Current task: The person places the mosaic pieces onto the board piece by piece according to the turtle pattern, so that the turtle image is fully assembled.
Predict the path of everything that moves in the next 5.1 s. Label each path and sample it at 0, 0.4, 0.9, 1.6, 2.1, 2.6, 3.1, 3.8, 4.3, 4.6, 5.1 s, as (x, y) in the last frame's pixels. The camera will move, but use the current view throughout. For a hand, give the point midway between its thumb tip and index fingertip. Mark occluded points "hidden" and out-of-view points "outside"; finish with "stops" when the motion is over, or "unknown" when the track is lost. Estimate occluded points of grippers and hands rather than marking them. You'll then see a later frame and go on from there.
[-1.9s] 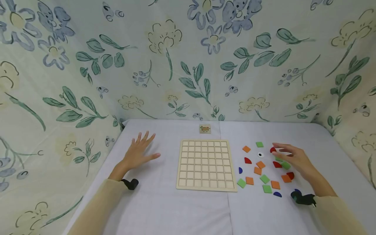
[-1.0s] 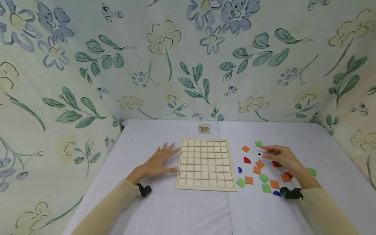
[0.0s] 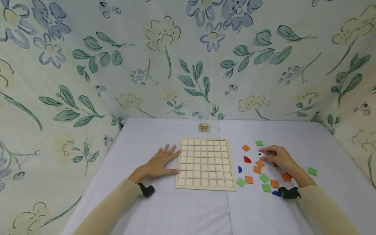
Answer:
white tile with black eye dot: (260, 154) (260, 149) (242, 141) (202, 142) (187, 143) (184, 146) stops
right hand: (263, 155) (262, 152) (244, 143) (204, 143) (190, 145) (186, 147) (186, 148) (193, 142) (220, 140) (236, 144) (250, 155)

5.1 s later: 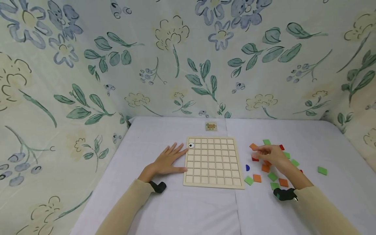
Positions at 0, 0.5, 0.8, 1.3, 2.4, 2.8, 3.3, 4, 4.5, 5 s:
red quarter-circle tile: (255, 159) (255, 158) (255, 158) (255, 157) (229, 140) (212, 139) (199, 142) (197, 144) stops
right hand: (257, 154) (257, 158) (257, 159) (257, 160) (232, 142) (214, 141) (201, 144) stops

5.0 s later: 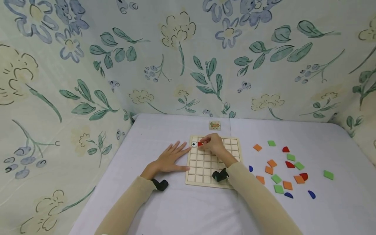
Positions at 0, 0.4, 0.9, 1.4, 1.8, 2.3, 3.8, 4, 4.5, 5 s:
green square tile: (271, 143) (271, 143) (271, 143) (271, 143) (271, 143) (272, 143) (271, 143) (271, 141) (257, 140) (238, 141)
right hand: (203, 145) (214, 139) (244, 135) (264, 135) (272, 136) (276, 141) (276, 144) (276, 143) (263, 142) (243, 143)

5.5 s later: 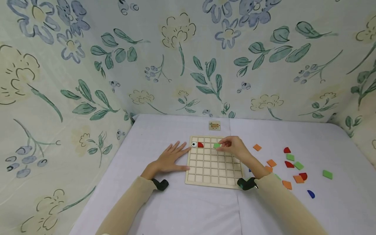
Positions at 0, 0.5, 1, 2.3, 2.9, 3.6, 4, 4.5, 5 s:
green square tile: (217, 146) (201, 149) (194, 150) stops
right hand: (221, 148) (204, 150) (198, 151) (197, 151) (197, 151) (198, 149) (209, 146) (229, 152) (248, 169)

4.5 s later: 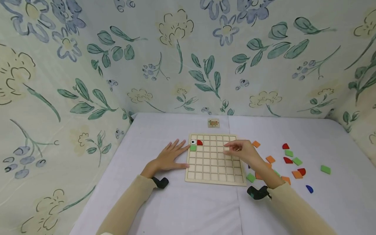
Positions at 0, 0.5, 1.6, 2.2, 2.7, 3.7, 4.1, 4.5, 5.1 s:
green square tile: (251, 178) (251, 178) (251, 178) (250, 177) (251, 178) (251, 165) (240, 157) (227, 151) (209, 146)
right hand: (228, 150) (247, 166) (254, 179) (255, 180) (255, 180) (255, 168) (245, 158) (232, 152) (212, 148)

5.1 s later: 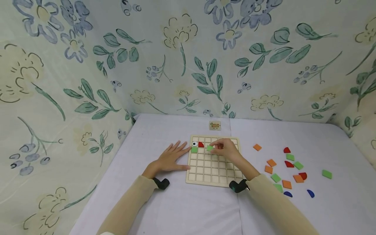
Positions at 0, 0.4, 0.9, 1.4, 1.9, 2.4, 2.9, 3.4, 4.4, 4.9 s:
green square tile: (210, 148) (203, 149) stops
right hand: (214, 150) (207, 150) (205, 150) (204, 151) (204, 151) (204, 151) (212, 146) (236, 143) (284, 143) (293, 146)

